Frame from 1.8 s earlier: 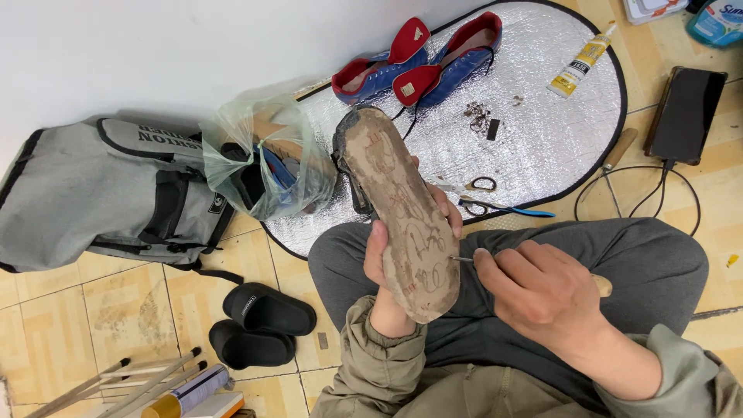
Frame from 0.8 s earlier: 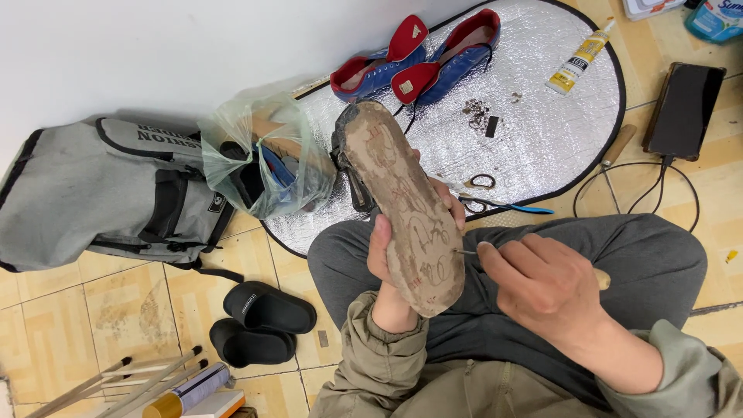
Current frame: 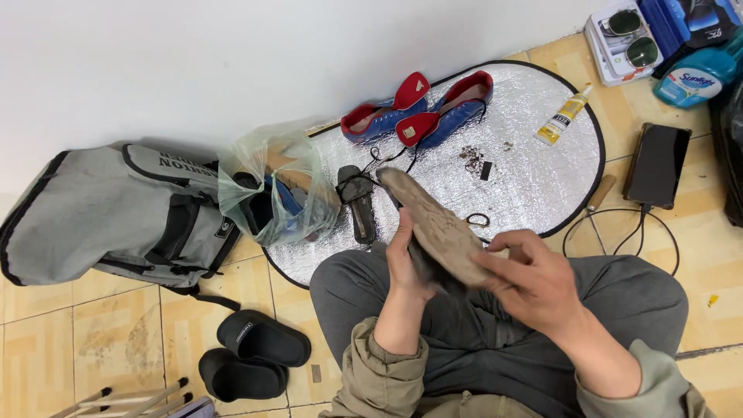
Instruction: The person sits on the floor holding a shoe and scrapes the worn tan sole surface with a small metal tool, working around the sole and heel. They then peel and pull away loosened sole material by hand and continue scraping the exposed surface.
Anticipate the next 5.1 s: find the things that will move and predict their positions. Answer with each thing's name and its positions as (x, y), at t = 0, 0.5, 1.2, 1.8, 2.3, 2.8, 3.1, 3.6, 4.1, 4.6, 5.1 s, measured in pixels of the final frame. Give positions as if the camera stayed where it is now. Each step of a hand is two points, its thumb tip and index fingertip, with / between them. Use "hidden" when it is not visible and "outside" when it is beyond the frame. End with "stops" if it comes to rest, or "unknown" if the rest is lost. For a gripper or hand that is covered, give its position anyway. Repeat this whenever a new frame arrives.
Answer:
worn tan shoe sole with dark peeling layer: (439, 232) (486, 229) (486, 226) (490, 249) (501, 265) (506, 268) (510, 251) (436, 214) (438, 212) (424, 212) (412, 215)
metal scraping tool with wooden handle: (522, 258) (633, 149) (540, 173) (555, 208) (560, 225) (554, 209) (564, 168) (537, 262) (527, 255) (530, 261) (530, 267)
left hand: (400, 205)/(439, 204) (455, 299)/(466, 280) (498, 241)/(481, 221) (496, 263)/(489, 241) (502, 288)/(500, 252) (502, 294)/(503, 263) (507, 324)/(520, 315) (475, 266)/(470, 251) (485, 271)/(481, 252) (478, 270)/(476, 255) (467, 273)/(469, 260)
right hand: (479, 270)/(474, 254) (603, 121)/(597, 113) (501, 157)/(491, 149) (519, 184)/(512, 190) (511, 217)/(510, 220) (504, 203)/(501, 215) (511, 153)/(509, 181) (494, 256)/(490, 267) (502, 233)/(495, 269) (500, 240)/(486, 265) (495, 251)/(482, 273)

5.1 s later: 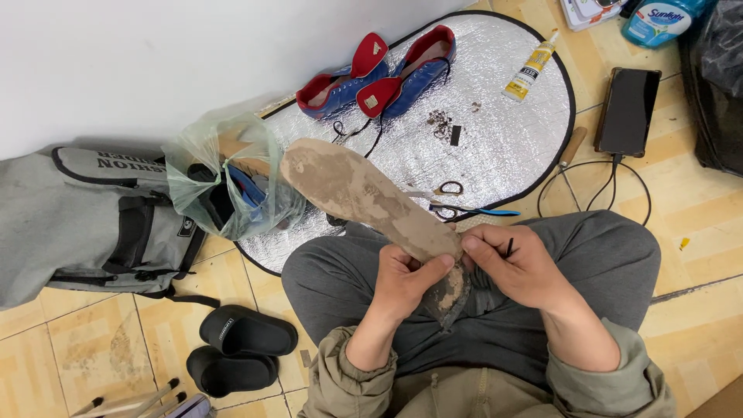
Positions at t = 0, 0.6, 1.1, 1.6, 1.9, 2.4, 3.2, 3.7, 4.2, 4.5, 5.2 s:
worn tan shoe sole with dark peeling layer: (383, 206) (344, 263) (345, 272) (344, 291) (345, 299) (347, 304) (344, 304) (348, 305) (349, 307) (349, 304) (353, 302)
metal scraping tool with wooden handle: (509, 251) (461, 312) (468, 300) (474, 289) (476, 286) hidden hidden hidden hidden hidden hidden
left hand: (447, 261)/(448, 246) (417, 249)/(421, 241) (410, 253)/(414, 247) (408, 260)/(421, 260) (412, 260)/(427, 260) (414, 260)/(430, 253) (416, 258)/(430, 251) (419, 261)/(432, 253) (420, 259)/(433, 250) (421, 256)/(434, 247) (421, 253)/(434, 244)
right hand: (472, 238)/(460, 262) (431, 302)/(428, 286) (440, 264)/(433, 249) (440, 266)/(433, 251) (442, 269)/(433, 250) (438, 267)/(430, 249) (438, 265)/(430, 247) (441, 264)/(434, 247) (443, 263)/(435, 245) (444, 263)/(437, 247) (448, 260)/(442, 244)

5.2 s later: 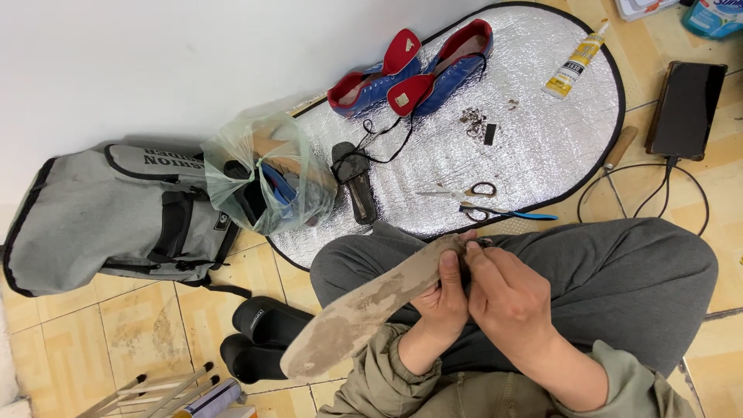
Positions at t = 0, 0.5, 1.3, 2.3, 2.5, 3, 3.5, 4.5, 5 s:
worn tan shoe sole with dark peeling layer: (376, 301) (376, 300) (377, 304) (375, 301) (376, 304) (378, 292) (378, 300) (380, 279) (381, 253)
metal scraping tool with wooden handle: hidden hidden hidden hidden hidden hidden hidden (528, 270) (548, 267)
left hand: (447, 254)/(461, 245) (446, 252)/(460, 245) (449, 252)/(464, 245) (450, 251)/(465, 244) (451, 251)/(463, 244) (451, 246)/(463, 239) (453, 247)/(465, 240) (450, 254)/(457, 246) (443, 258)/(448, 261)
right hand: (476, 262)/(469, 246) (475, 263)/(467, 245) (472, 261)/(467, 245) (471, 260)/(464, 246) (471, 263)/(464, 247) (471, 248)/(467, 240) (467, 242)/(464, 241) (494, 249)/(491, 240) (511, 263)/(483, 246)

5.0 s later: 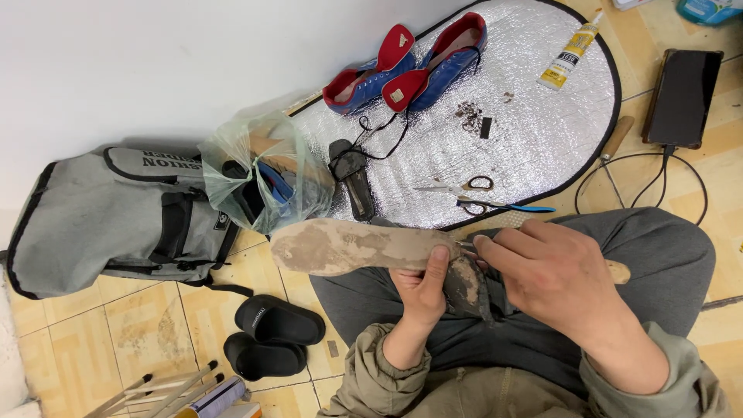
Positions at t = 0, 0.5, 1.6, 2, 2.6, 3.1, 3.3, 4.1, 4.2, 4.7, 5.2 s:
worn tan shoe sole with dark peeling layer: (377, 248) (377, 242) (365, 243) (364, 242) (369, 237) (368, 240) (366, 248) (434, 258) (433, 281) (450, 282) (442, 273)
metal scraping tool with wooden handle: (543, 260) (526, 253) (495, 219) (483, 227) (501, 197) (499, 213) (498, 213) (537, 218) (549, 216) (533, 282) (522, 327)
left hand: (440, 252)/(444, 256) (445, 257)/(450, 257) (439, 246)/(444, 247) (440, 245)/(439, 238) (436, 245)/(442, 248) (435, 247)/(442, 248) (436, 247)/(440, 245) (411, 242)/(454, 227) (405, 257)/(477, 230) (444, 248)/(453, 206) (427, 226)/(432, 202)
right hand: (507, 256)/(479, 239) (479, 244)/(478, 225) (453, 225)/(450, 219) (448, 217)/(442, 232) (482, 191)/(488, 185) (480, 209)/(461, 206) (483, 212)/(470, 193) (492, 213)/(496, 215) (496, 215)/(497, 216) (511, 251)/(530, 194) (521, 296)/(500, 302)

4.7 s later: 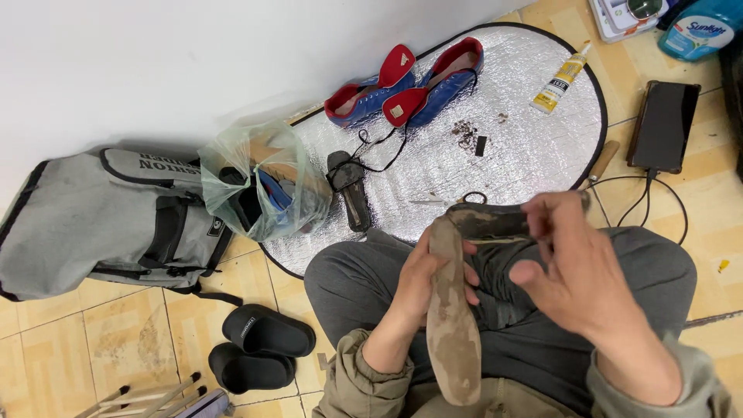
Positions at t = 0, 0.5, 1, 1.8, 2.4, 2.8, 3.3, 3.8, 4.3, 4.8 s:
worn tan shoe sole with dark peeling layer: (448, 293) (439, 284) (458, 298) stops
metal scraping tool with wooden handle: (530, 293) (517, 338) (529, 275) (527, 276) (521, 278) (523, 281) (523, 278) (519, 279) stops
left hand: (443, 259)/(451, 217) (424, 237)/(429, 213) (453, 270)/(478, 228) (450, 293)/(477, 222) (452, 295)/(480, 225) (450, 293)/(482, 225) (453, 290)/(482, 223) (451, 286)/(480, 224) (453, 283)/(479, 228) (454, 267)/(477, 230)
right hand: (514, 263)/(529, 207) (516, 307)/(495, 313) (504, 260)/(486, 238) (494, 275)/(485, 247) (495, 270)/(482, 251) (494, 281)/(477, 255) (495, 270)/(479, 248) (488, 281)/(473, 254) (490, 268)/(477, 251) (479, 255)/(472, 261)

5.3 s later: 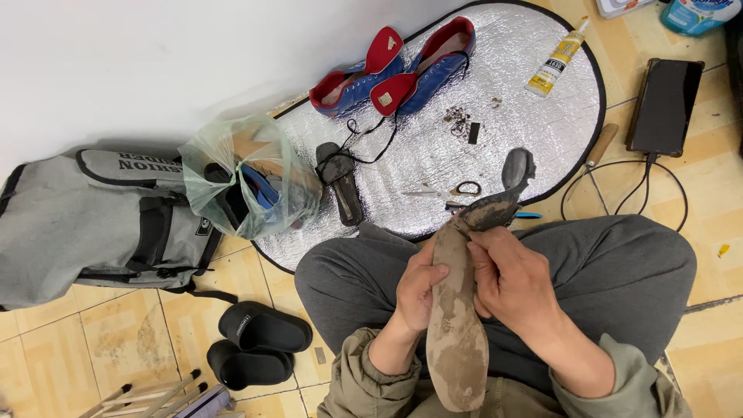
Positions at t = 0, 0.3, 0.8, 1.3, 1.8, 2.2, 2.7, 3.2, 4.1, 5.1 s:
worn tan shoe sole with dark peeling layer: (453, 300) (456, 302) (448, 286) (444, 283) (440, 290) (440, 293) (442, 294) (444, 293) stops
metal scraping tool with wooden handle: (503, 236) (501, 215) (498, 186) (501, 226) (507, 251) (503, 263) (506, 271) (512, 265) (507, 274) (512, 267)
left hand: (443, 266)/(463, 237) (444, 268)/(462, 230) (437, 241)/(436, 214) (436, 247)/(443, 201) (430, 276)/(465, 210) (435, 280)/(466, 212) (445, 278)/(473, 218) (440, 272)/(471, 214) stops
right hand: (474, 240)/(467, 239) (481, 240)/(471, 239) (489, 181)/(471, 164) (474, 208)/(474, 209) (467, 248)/(456, 245) (466, 254)/(454, 252) (470, 258)/(460, 255) (480, 250)/(465, 248) (481, 266)/(465, 250) (488, 260)/(470, 242)

